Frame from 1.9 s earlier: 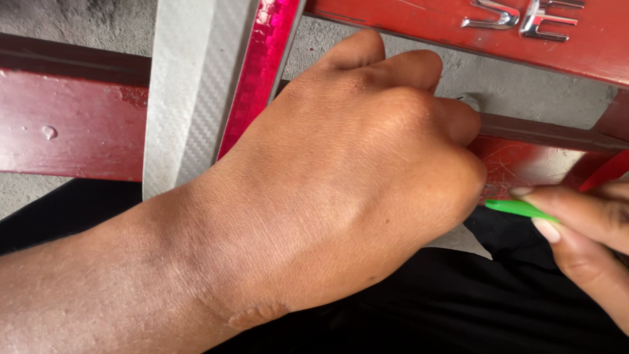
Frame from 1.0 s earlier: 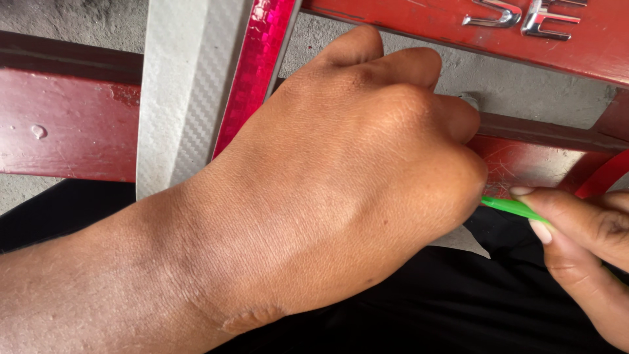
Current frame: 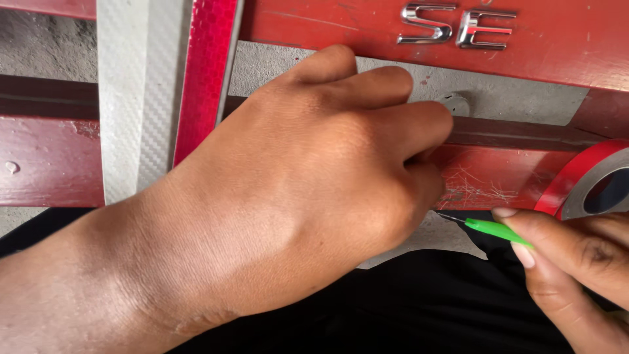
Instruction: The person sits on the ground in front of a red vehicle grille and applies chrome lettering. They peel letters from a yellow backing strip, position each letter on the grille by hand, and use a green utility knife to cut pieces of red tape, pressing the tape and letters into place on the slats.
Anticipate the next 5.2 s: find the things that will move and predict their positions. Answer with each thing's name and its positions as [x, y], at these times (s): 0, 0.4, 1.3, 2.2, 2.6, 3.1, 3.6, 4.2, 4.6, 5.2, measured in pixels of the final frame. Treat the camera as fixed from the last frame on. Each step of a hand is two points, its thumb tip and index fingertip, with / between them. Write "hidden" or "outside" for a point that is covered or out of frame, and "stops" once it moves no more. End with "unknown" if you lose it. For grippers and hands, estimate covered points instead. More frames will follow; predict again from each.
green utility knife: [506, 233] [496, 218] [482, 206] [479, 208] [479, 210] [483, 210] [486, 212] [485, 208] [479, 209] [492, 200]
left hand: [383, 205]/[386, 194] [403, 210]/[408, 192] [398, 206]/[401, 190] [394, 207]/[377, 202] [393, 211]/[375, 202] [395, 200]/[378, 192] [397, 200]/[380, 192] [405, 200]/[397, 188] [403, 209]/[401, 195] [409, 229]/[420, 211]
right hand: [521, 250]/[509, 212] [518, 231]/[507, 195] [511, 220]/[493, 188] [509, 221]/[490, 186] [506, 223]/[490, 189] [507, 226]/[494, 190] [510, 227]/[496, 190] [500, 235]/[495, 195] [532, 230]/[495, 191] [526, 222]/[507, 187]

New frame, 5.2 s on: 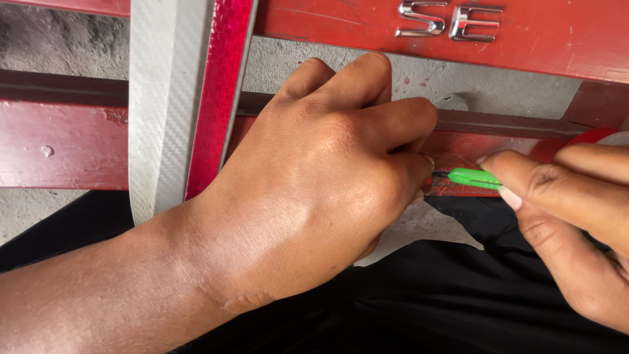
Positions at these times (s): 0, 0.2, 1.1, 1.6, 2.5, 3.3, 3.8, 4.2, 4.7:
green utility knife: [486, 180] [486, 180] [613, 166] outside hidden outside outside hidden hidden
chrome letter with red tape backing: [428, 181] [427, 183] [440, 202] hidden hidden hidden hidden outside hidden
left hand: [405, 193]/[414, 177] [406, 194]/[410, 181] [427, 229]/[422, 193] unknown
right hand: [518, 200]/[499, 167] [512, 198]/[486, 161] [575, 169]/[529, 153] outside unknown

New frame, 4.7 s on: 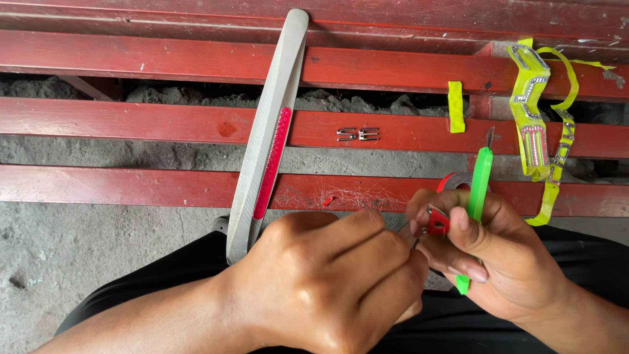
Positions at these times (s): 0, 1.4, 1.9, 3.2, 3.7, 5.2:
green utility knife: [476, 211] [505, 220] [507, 218] [533, 245] [557, 213] [498, 184]
chrome letter with red tape backing: [437, 221] [438, 224] [435, 224] [425, 232] [448, 204] [516, 246]
left hand: [398, 259]/[393, 263] [423, 251]/[414, 232] [410, 256]/[395, 248] [389, 280]/[380, 267] [386, 252]/[369, 255] [358, 294]/[349, 283]
right hand: [465, 211]/[436, 227] [452, 234]/[435, 216] [454, 235]/[451, 221] [442, 250]/[432, 226] [467, 212]/[454, 186] [521, 231]/[531, 224]

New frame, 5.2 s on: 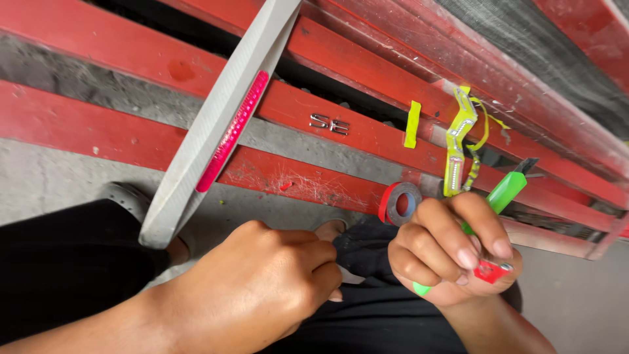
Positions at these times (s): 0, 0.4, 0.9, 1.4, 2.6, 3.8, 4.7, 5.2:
green utility knife: [484, 214] [465, 210] [438, 220] [437, 224] [353, 209] [348, 201] hidden hidden
chrome letter with red tape backing: [491, 270] [478, 278] [428, 307] hidden [327, 179] hidden hidden hidden
left hand: [324, 303]/[314, 291] [332, 306]/[326, 289] [393, 303]/[406, 292] [352, 271]/[356, 253] [320, 179]/[339, 152] [317, 165]/[344, 140] [316, 168]/[340, 142] [315, 171]/[340, 148]
right hand: [499, 258]/[504, 253] [490, 260]/[486, 257] [412, 276]/[399, 260] [410, 241]/[386, 216] [361, 217]/[353, 194] [357, 200]/[350, 186] [352, 195]/[342, 182] [360, 207]/[347, 189]

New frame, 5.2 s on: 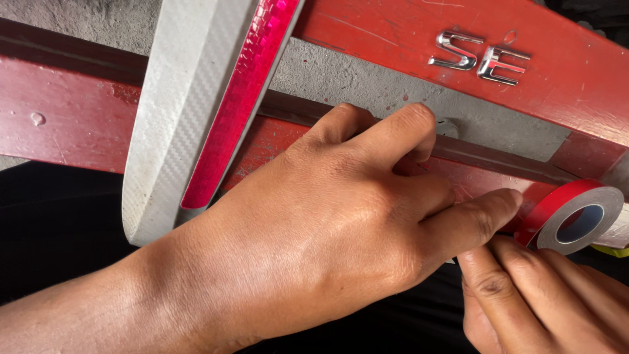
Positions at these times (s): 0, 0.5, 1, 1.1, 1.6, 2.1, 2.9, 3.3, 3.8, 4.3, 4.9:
green utility knife: hidden hidden [472, 242] [470, 241] [471, 241] [501, 273] outside outside outside [534, 304] outside
chrome letter with red tape backing: hidden hidden hidden hidden hidden hidden hidden outside outside [541, 316] outside
left hand: [418, 229]/[503, 186] [415, 251]/[477, 194] [420, 232]/[471, 175] [422, 231]/[471, 170] [429, 234]/[474, 177] [430, 238]/[464, 182] unknown
right hand: [485, 258]/[467, 219] [490, 262]/[471, 222] [487, 250]/[477, 212] [484, 250]/[480, 214] [477, 241]/[482, 212] [493, 269]/[489, 234] outside outside unknown

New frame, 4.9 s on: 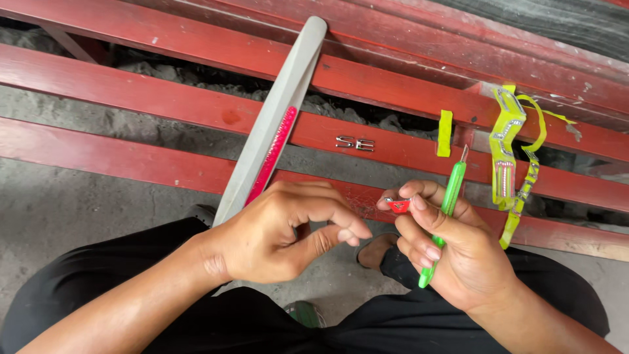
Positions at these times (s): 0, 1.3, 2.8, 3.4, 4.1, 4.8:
green utility knife: [444, 216] [429, 226] [442, 226] [433, 226] [430, 231] [428, 247]
chrome letter with red tape backing: [398, 205] [377, 216] [392, 214] [388, 219] [384, 227] [364, 229]
left hand: [348, 236]/[361, 236] [362, 236]/[360, 222] [360, 239]/[342, 235] [358, 256]/[340, 255] [346, 240]/[354, 235] [341, 247]/[351, 233]
right hand: [422, 202]/[408, 192] [404, 217]/[385, 211] [418, 214]/[402, 210] [413, 219]/[398, 220] [409, 227]/[395, 223] [396, 243]/[383, 235]

